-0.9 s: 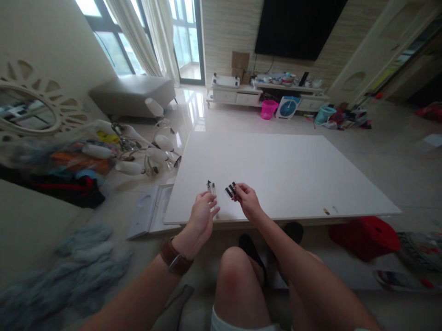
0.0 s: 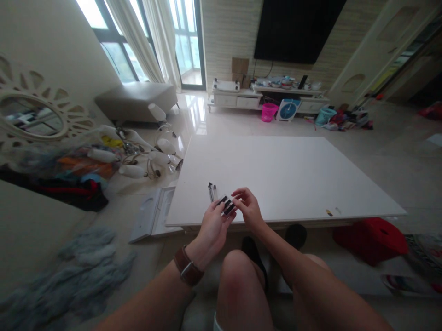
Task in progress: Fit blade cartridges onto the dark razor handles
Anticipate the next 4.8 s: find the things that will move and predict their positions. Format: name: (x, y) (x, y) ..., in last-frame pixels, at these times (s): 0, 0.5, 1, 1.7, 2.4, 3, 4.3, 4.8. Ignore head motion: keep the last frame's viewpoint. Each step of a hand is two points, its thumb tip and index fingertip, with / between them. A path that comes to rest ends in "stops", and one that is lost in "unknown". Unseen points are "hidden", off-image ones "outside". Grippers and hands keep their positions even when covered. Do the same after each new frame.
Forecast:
clear tray of blade cartridges: (227, 205) (226, 205) (223, 206) (223, 207) (222, 208) (223, 210) (223, 212) (225, 215)
left hand: (227, 203)/(224, 200) (231, 207)/(231, 201) (231, 207)/(231, 203) (231, 209)/(230, 203) (231, 212)/(229, 205) stops
right hand: (233, 200)/(234, 196) (231, 208)/(226, 203) (229, 207)/(225, 203) (228, 206)/(224, 204) (226, 207)/(224, 206) (226, 206)/(227, 207) (227, 210)/(226, 210) (227, 212)/(224, 209)

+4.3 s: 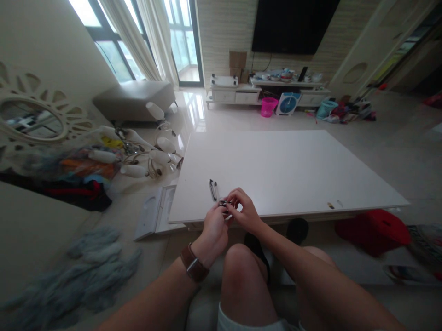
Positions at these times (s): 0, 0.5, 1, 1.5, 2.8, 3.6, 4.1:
clear tray of blade cartridges: (223, 206) (224, 209) (224, 210) (223, 211) (226, 208) (225, 205) (203, 181)
left hand: (232, 207)/(230, 200) (229, 207)/(228, 201) (226, 206)/(227, 200) (222, 204)/(225, 201) (226, 204)/(225, 200) (229, 204)/(225, 197) (212, 182)/(208, 176)
right hand: (227, 205)/(227, 205) (228, 207)/(224, 204) (227, 208)/(223, 204) (227, 208)/(223, 205) (237, 188)/(239, 190) (237, 190)/(239, 191) (236, 188)/(237, 188)

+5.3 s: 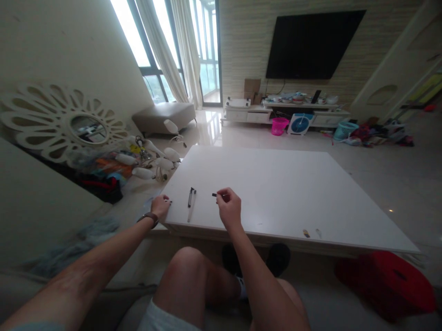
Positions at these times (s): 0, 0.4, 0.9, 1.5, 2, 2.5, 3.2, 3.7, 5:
black and green blade cartridge: (215, 195) (213, 195) (210, 195) (200, 198) (200, 199) (195, 199) (192, 199) (190, 200) (194, 199)
black and silver razor handle: (190, 198) (190, 198) (190, 202) (182, 210) (182, 211) (182, 204) (185, 208) (185, 209) (182, 210)
left hand: (171, 202)/(171, 200) (194, 197)/(191, 197) (194, 204)/(195, 204) (186, 212)/(177, 218) (187, 213)/(188, 220) (186, 205)/(188, 212) (187, 208)/(190, 219) (189, 211)/(188, 220) (185, 215)/(180, 223)
right hand: (219, 195)/(217, 195) (218, 195)/(216, 195) (212, 194)/(213, 195) (200, 198)/(203, 199) (201, 199)/(200, 196) (196, 198)/(199, 198) (194, 198)/(198, 197) (192, 200)/(195, 199) (195, 199)/(200, 199)

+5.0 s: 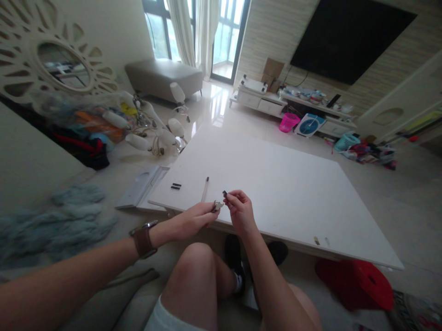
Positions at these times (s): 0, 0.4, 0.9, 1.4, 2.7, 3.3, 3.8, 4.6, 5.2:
black and silver razor handle: (215, 208) (217, 205) (215, 206) (210, 213) (210, 215) (209, 217) (209, 217) (211, 223) (210, 227)
left hand: (220, 215)/(212, 223) (221, 208)/(211, 225) (220, 205)/(221, 215) (221, 201)/(220, 216) (221, 199)/(220, 216) (220, 199)/(220, 217) (220, 199)/(219, 217) (221, 203)/(223, 222) (225, 211)/(222, 223)
right hand: (227, 195)/(230, 195) (227, 194)/(231, 191) (227, 195)/(228, 193) (223, 199)/(223, 195) (227, 199)/(221, 198) (226, 200)/(221, 195) (227, 201)/(224, 198) (228, 208)/(226, 204) (229, 203)/(224, 200)

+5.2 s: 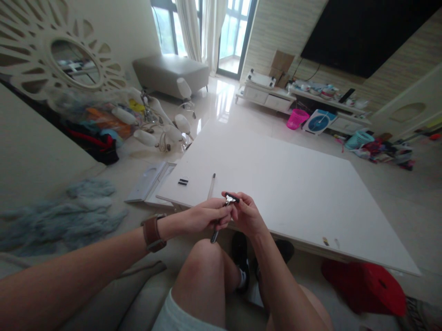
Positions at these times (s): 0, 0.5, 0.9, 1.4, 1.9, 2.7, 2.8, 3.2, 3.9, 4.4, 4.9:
left hand: (236, 208)/(232, 220) (235, 204)/(234, 212) (233, 201)/(230, 210) (234, 205)/(231, 206) (231, 203)/(227, 201) (232, 212)/(229, 214) stops
right hand: (238, 200)/(233, 197) (239, 199)/(236, 194) (238, 194)/(238, 188) (231, 198)/(234, 195) (235, 196)/(234, 195) (228, 197)/(229, 194) (229, 197)/(229, 194) (227, 196)/(227, 194) (226, 198)/(227, 195) (225, 199)/(227, 196) (225, 200)/(227, 199)

